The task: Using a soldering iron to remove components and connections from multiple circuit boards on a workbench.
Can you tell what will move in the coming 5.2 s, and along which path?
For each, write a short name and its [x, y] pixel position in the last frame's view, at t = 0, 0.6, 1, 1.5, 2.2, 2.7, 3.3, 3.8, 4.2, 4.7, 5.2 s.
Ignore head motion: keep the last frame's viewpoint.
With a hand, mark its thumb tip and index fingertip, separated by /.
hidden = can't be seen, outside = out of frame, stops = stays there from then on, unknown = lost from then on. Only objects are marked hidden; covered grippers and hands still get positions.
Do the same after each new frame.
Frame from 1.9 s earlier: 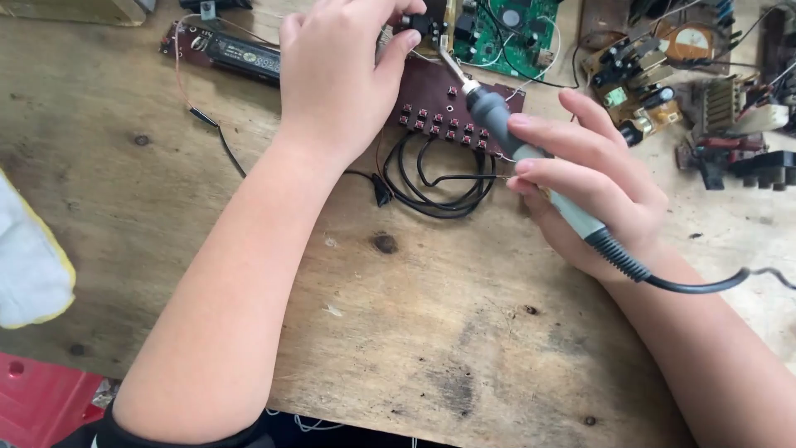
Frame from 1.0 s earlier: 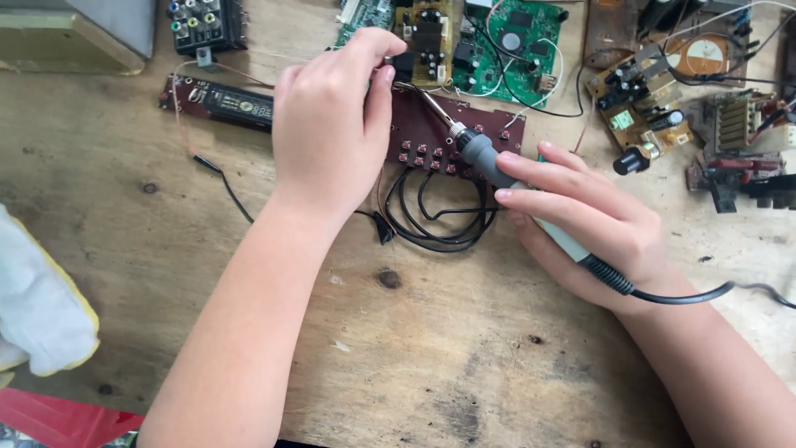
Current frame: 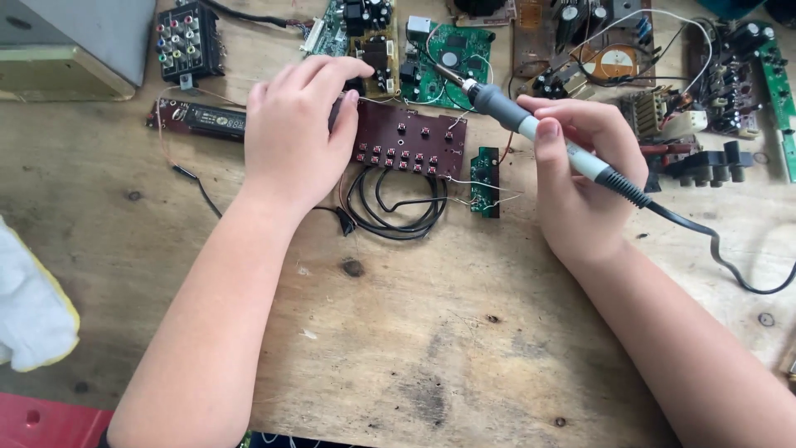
grey and white soldering iron: [532, 128] [544, 108] [543, 111] [538, 111] [537, 110] [535, 111] [535, 111] [535, 111] [543, 122] [546, 143] [529, 176]
metal soldering tip sleeve with nut: [456, 78] [480, 44] [474, 50] [468, 51] [468, 53] [467, 54] [466, 54] [466, 55] [470, 73] [475, 93] [469, 97]
left hand: [345, 91]/[367, 72] [349, 96]/[377, 75] [354, 89]/[366, 85] [364, 99]/[367, 84] [362, 101]/[370, 84] stops

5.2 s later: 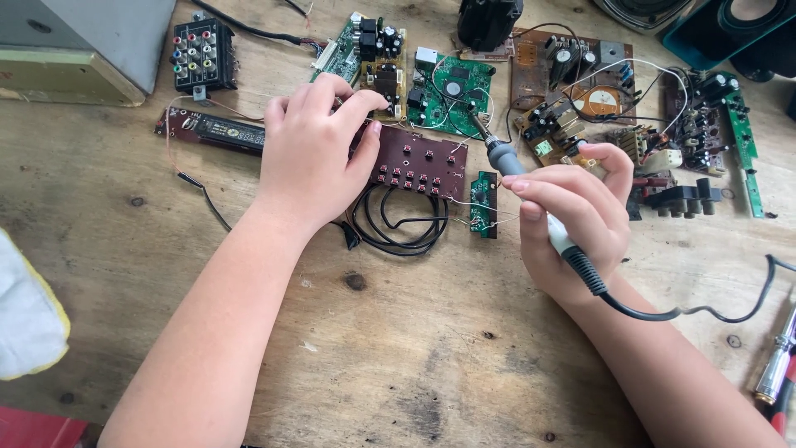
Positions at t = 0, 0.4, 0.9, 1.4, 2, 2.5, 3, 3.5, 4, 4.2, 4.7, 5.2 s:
grey and white soldering iron: [535, 204] [542, 192] [546, 188] [548, 186] [548, 186] [546, 188] [551, 187] [551, 188] [543, 193] stops
black RCA jack block: [203, 56] [203, 56] [203, 56] [203, 56] [203, 56] [203, 56] [204, 54] [225, 49] [253, 65] stops
left hand: [372, 125]/[382, 108] [372, 125]/[380, 110] [371, 124]/[380, 109] [371, 125]/[380, 110] [373, 126]/[381, 109] [373, 126]/[381, 109] [236, 68]/[178, 43] [243, 74]/[196, 37] [264, 76]/[234, 62] [263, 77]/[238, 61] [268, 75]/[236, 63] [273, 75]/[236, 62]
right hand: [530, 198]/[517, 191] [554, 197]/[539, 184] [565, 187]/[553, 178] [571, 180]/[551, 174] [573, 184]/[556, 174] [565, 198]/[584, 162] [566, 188]/[591, 157] [564, 194]/[585, 161] [551, 201]/[572, 169] [551, 201]/[571, 169] [550, 203]/[567, 169] [544, 201]/[563, 173]

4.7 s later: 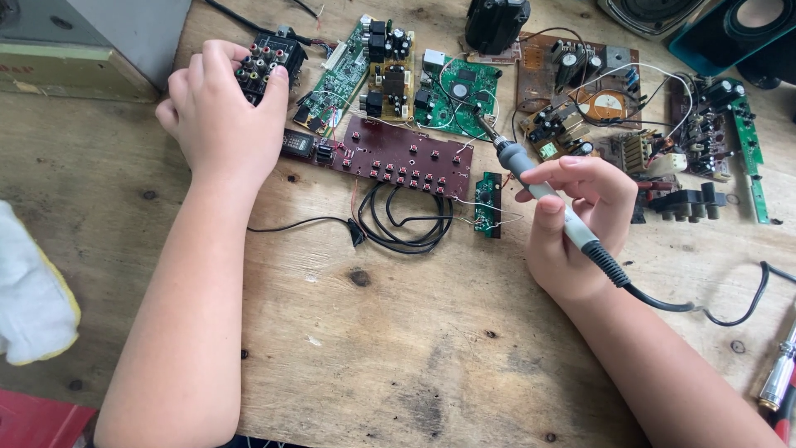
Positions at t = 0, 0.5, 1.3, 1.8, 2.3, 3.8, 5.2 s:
grey and white soldering iron: [542, 192] [540, 193] [539, 196] [538, 196] [538, 197] [539, 200] [525, 199]
metal soldering tip sleeve with nut: [490, 131] [489, 133] [488, 133] [488, 133] [488, 134] [491, 133] [426, 181]
left hand: [277, 74]/[246, 62] [282, 74]/[246, 61] [289, 79]/[255, 50] [284, 73]/[259, 55] [278, 72]/[262, 51] [275, 68]/[254, 57] [270, 67]/[255, 57]
right hand: [550, 202]/[568, 169] [545, 200]/[564, 173] [541, 197]/[559, 175] [543, 195]/[559, 177] [544, 197]/[558, 176] [541, 202]/[551, 183] [582, 181]/[565, 161]

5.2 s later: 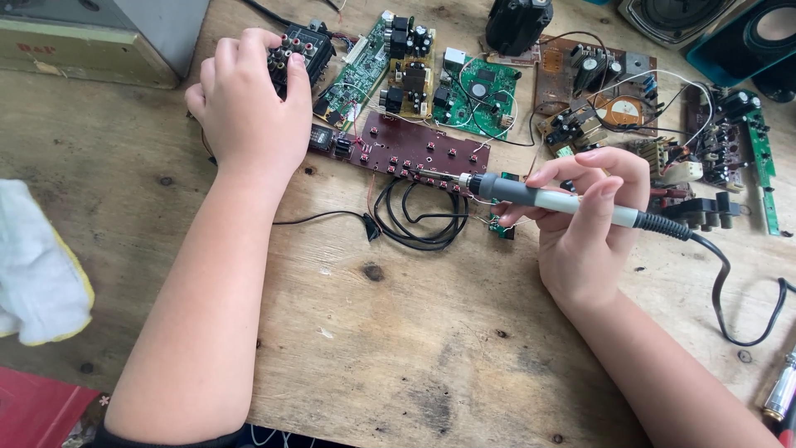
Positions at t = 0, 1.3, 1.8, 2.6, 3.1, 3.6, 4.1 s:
grey and white soldering iron: [547, 199] [543, 191] [541, 192] [540, 189] [546, 177] [553, 166] [560, 172]
metal soldering tip sleeve with nut: [448, 178] [451, 174] [454, 176] [453, 174] [458, 164] [468, 152] [477, 165]
left hand: [293, 58]/[278, 48] [440, 184]/[443, 173] [440, 175]/[441, 180] [432, 174]/[441, 172] [438, 158]/[436, 167] [453, 151]/[450, 153] [474, 142]/[467, 146]
right hand: [607, 183]/[589, 163] [597, 171]/[560, 171] [596, 173]/[562, 170] [596, 172]/[564, 168] [604, 160]/[567, 161] [606, 149]/[564, 153] [615, 138]/[569, 135]

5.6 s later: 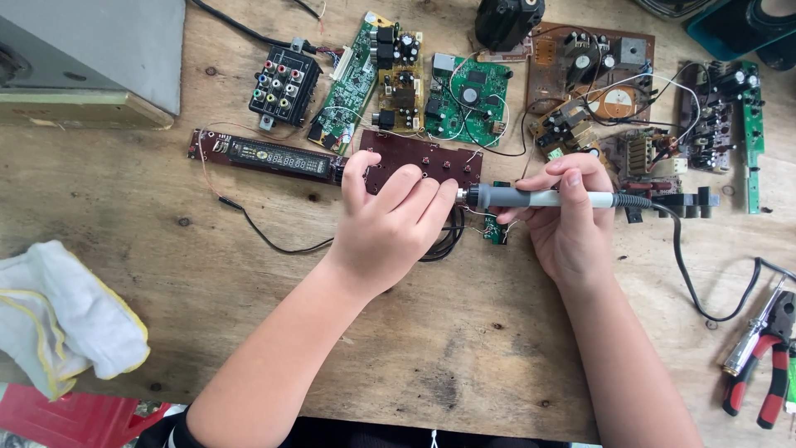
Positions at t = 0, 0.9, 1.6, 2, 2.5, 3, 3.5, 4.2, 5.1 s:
left hand: [444, 180]/[449, 187] [451, 194]/[454, 173] [460, 195]/[462, 185] [466, 202]/[454, 190] [460, 201]/[462, 176] [452, 185]/[445, 193] [454, 202]/[458, 180] [463, 195]/[449, 195] [468, 202]/[447, 198]

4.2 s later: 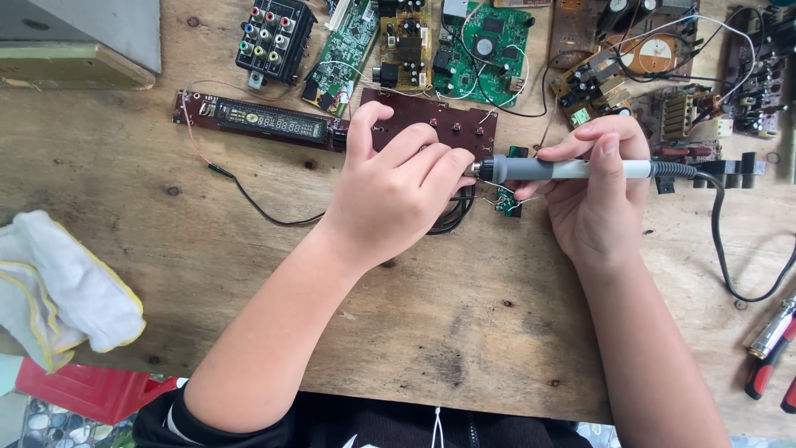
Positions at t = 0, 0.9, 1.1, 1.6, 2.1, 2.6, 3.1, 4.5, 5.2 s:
grey and white soldering iron: [560, 169] [556, 172] [558, 171] [559, 173] [561, 172] [561, 171] [570, 168] [615, 160] [618, 164]
metal soldering tip sleeve with nut: [474, 169] [473, 171] [471, 172] [473, 179] [474, 174] [469, 174] [469, 168] [451, 161] [450, 173]
left hand: [475, 161]/[458, 160] [480, 168]/[457, 164] [474, 172]/[460, 152] [474, 175]/[463, 160] [476, 164]/[455, 169] [483, 176]/[457, 162] [470, 165]/[465, 154] [434, 145]/[458, 149] [440, 160]/[463, 161]
right hand: [607, 140]/[583, 136] [603, 140]/[580, 139] [603, 141]/[581, 140] [607, 139]/[581, 138] [609, 141]/[583, 141] [610, 141]/[586, 136] [623, 138]/[598, 137] [682, 124]/[650, 119] [688, 128]/[652, 121]

